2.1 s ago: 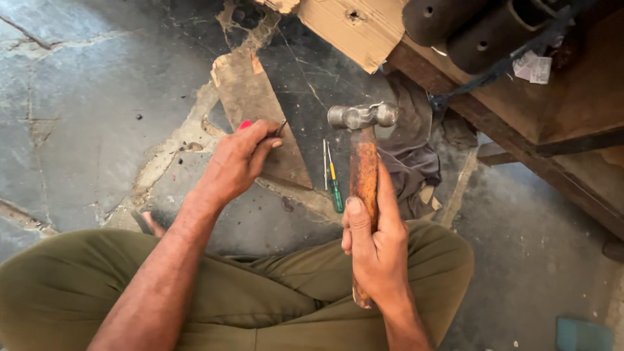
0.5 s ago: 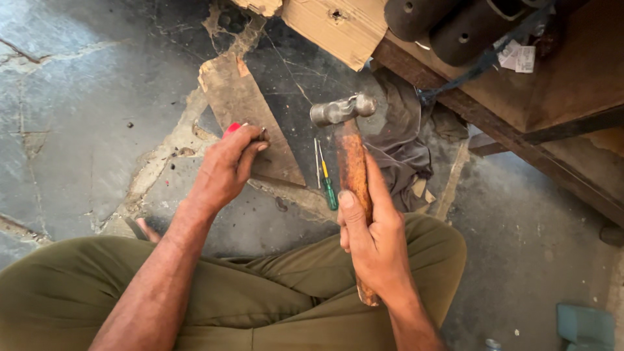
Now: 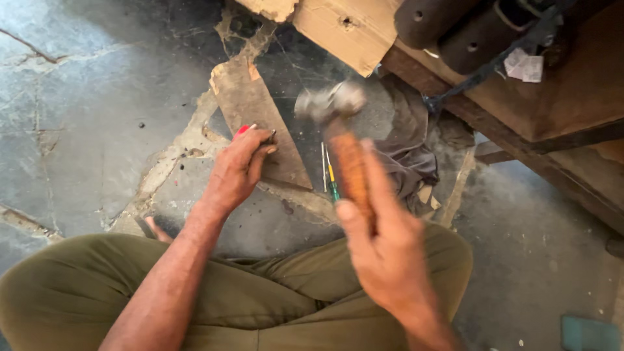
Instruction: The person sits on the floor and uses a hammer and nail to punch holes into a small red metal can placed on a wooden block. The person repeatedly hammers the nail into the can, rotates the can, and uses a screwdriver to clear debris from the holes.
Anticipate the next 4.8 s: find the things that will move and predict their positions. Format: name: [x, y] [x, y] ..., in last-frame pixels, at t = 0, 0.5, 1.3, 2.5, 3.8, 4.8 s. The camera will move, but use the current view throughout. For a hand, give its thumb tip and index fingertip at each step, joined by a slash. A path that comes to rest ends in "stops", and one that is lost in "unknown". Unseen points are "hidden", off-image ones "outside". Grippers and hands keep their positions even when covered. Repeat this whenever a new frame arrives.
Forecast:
ball-peen hammer with wooden handle: [349, 171] [325, 162] [347, 172] [345, 158] [422, 160] [337, 164]
large metal nail punch: [271, 136] [270, 130] [271, 136] [260, 132] [268, 131] [233, 119]
small red metal can: [244, 132] [240, 126] [241, 132] hidden hidden [253, 152]
left hand: [268, 148]/[267, 135] [271, 147]/[269, 134] [268, 147]/[272, 132] [263, 140]/[270, 135] [263, 146]/[266, 133] [245, 128]/[247, 128]
right hand: [342, 198]/[369, 137] [321, 190]/[339, 142] [335, 190]/[353, 146] [338, 167]/[346, 141] [368, 188]/[424, 120] [333, 170]/[342, 145]

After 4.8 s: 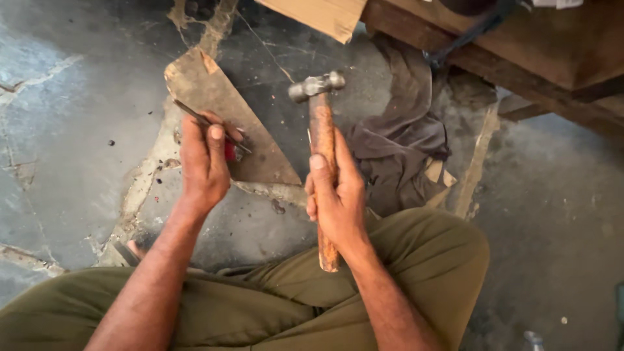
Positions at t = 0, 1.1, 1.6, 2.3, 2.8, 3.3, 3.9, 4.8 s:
ball-peen hammer with wooden handle: [323, 151] [328, 149] [330, 150] [321, 162] [329, 176] [325, 171] [309, 157] [312, 154]
large metal nail punch: [200, 118] [228, 115] [199, 129] [134, 112] [134, 127] [134, 140] [185, 106] hidden
small red metal can: [230, 150] hidden [219, 160] [219, 160] [208, 173] [198, 186] [231, 144] [235, 142]
left hand: [215, 126]/[219, 124] [240, 130]/[235, 129] [217, 138]/[219, 134] [140, 107]/[151, 106] [198, 199]/[195, 164] [198, 151]/[170, 148] [234, 119]/[206, 126] [178, 114]/[197, 113]
right hand: [317, 161]/[327, 127] [320, 156]/[330, 123] [324, 154]/[331, 125] [314, 159]/[320, 133] [323, 156]/[316, 154] [321, 154]/[317, 147] [300, 151]/[303, 130] [300, 153]/[306, 131]

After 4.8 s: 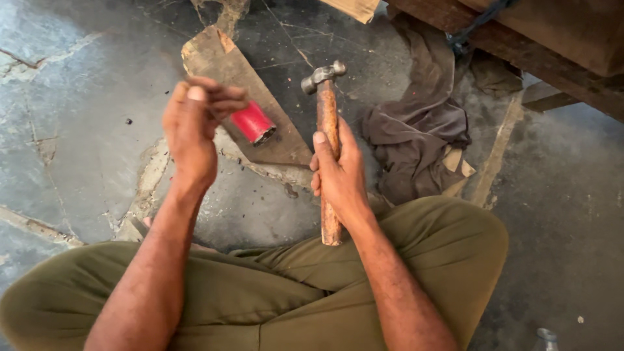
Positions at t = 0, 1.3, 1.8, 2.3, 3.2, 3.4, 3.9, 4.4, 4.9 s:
ball-peen hammer with wooden handle: [330, 137] [335, 135] [311, 164] [278, 173] [340, 173] [320, 168] [268, 178] [340, 168] [325, 167]
small red metal can: [252, 121] [242, 110] [235, 107] [235, 109] [240, 106] [241, 105] [237, 109] [238, 103] [241, 103]
left hand: [196, 89]/[215, 90] [271, 133]/[269, 120] [272, 132]/[270, 119] [269, 130]/[267, 121] [268, 130]/[264, 118] [267, 130]/[264, 120] [266, 131]/[265, 121] [267, 127]/[267, 114] [271, 127]/[270, 114]
right hand: [318, 135]/[324, 113] [323, 147]/[339, 105] [308, 182]/[323, 123] [297, 189]/[318, 113] [332, 204]/[358, 136] [317, 205]/[340, 139] [288, 184]/[295, 120] [332, 190]/[355, 129] [320, 196]/[343, 133]

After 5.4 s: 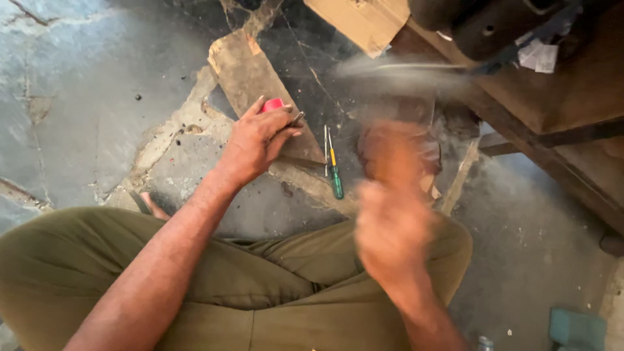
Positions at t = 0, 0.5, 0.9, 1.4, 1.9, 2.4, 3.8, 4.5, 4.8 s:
ball-peen hammer with wooden handle: [395, 151] [378, 160] [357, 161] [399, 143] [363, 143] [371, 145] [373, 132] [361, 132] [369, 131]
large metal nail punch: [294, 120] [295, 117] [296, 114] [299, 116] [290, 107] [304, 111] [294, 108] [280, 101] [284, 103]
small red metal can: [274, 106] [274, 102] [275, 101] [276, 102] [275, 101] [280, 100] [275, 100] [281, 114] [287, 124]
left hand: [295, 131]/[291, 123] [296, 127]/[298, 117] [298, 128]/[297, 116] [298, 128]/[297, 117] [298, 122]/[296, 114] [305, 124]/[300, 113] [299, 125]/[296, 117] [278, 141]/[283, 96] [284, 151]/[277, 116]
right hand: [375, 174]/[421, 118] [369, 179]/[396, 133] [351, 180]/[376, 131] [375, 173]/[421, 106] [355, 163]/[379, 119] [363, 162]/[383, 123] [364, 116]/[369, 92] [361, 118]/[357, 105] [369, 118]/[364, 104]

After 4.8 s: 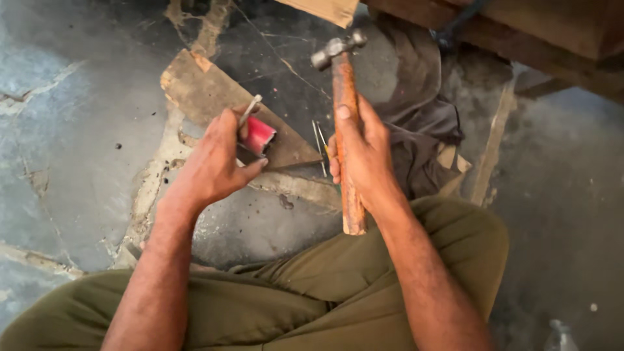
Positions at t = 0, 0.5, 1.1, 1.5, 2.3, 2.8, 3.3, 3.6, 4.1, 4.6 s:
ball-peen hammer with wooden handle: [348, 122] [368, 119] [362, 119] [360, 120] [189, 234] hidden [224, 237] [216, 234] [203, 228] [155, 232]
large metal nail punch: [247, 113] [234, 113] [265, 132] [274, 138] [265, 128] [270, 126] [261, 118] [268, 124] [271, 121] [267, 118]
small red metal can: [256, 135] [271, 136] [257, 125] [257, 127] [241, 118] [241, 120] [237, 115] [241, 115] stops
left hand: [261, 164]/[243, 130] [248, 127]/[260, 129] [271, 142]/[278, 140] [266, 146]/[276, 144] [261, 142]/[264, 126] [262, 142]/[265, 127] [259, 138]/[260, 122] [260, 139]/[265, 122] stops
right hand: [341, 109]/[339, 89] [344, 110]/[343, 89] [341, 111]/[340, 89] [340, 112]/[339, 90] [301, 201]/[311, 141] [333, 234]/[332, 188] [328, 208]/[349, 145] [327, 207]/[350, 144] [323, 202]/[347, 137] [327, 196]/[351, 120]

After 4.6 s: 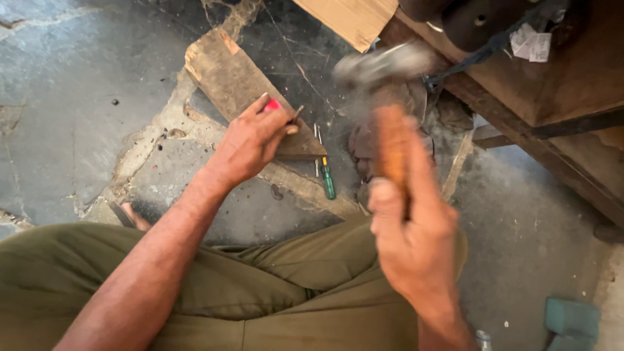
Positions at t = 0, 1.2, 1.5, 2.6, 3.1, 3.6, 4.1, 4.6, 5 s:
ball-peen hammer with wooden handle: [392, 146] [371, 160] [383, 166] [348, 116] [348, 142] stops
large metal nail punch: [295, 116] [292, 111] [300, 120] [261, 77] [266, 81] [275, 84] [272, 87] [273, 87] [262, 82]
small red metal can: [273, 106] [272, 101] [270, 107] [268, 122] [275, 123] [281, 127] [282, 133] [284, 133] [278, 129]
green and yellow screwdriver: [326, 166] [326, 166] [326, 166] [326, 166] [327, 166] [325, 174] [313, 165] [312, 174] [296, 168]
left hand: [287, 133]/[291, 122] [286, 129]/[291, 119] [288, 132]/[294, 120] [258, 96]/[249, 93] [289, 109]/[259, 100] [290, 107]/[265, 102] [283, 106]/[266, 109] [281, 105]/[266, 109] [270, 98]/[257, 101]
right hand: [377, 181]/[404, 125] [364, 188]/[387, 144] [374, 188]/[393, 143] [342, 131]/[358, 107] [321, 188]/[337, 172] [326, 180]/[331, 168] [316, 184]/[315, 163] [312, 185]/[315, 171] [301, 199]/[306, 168]

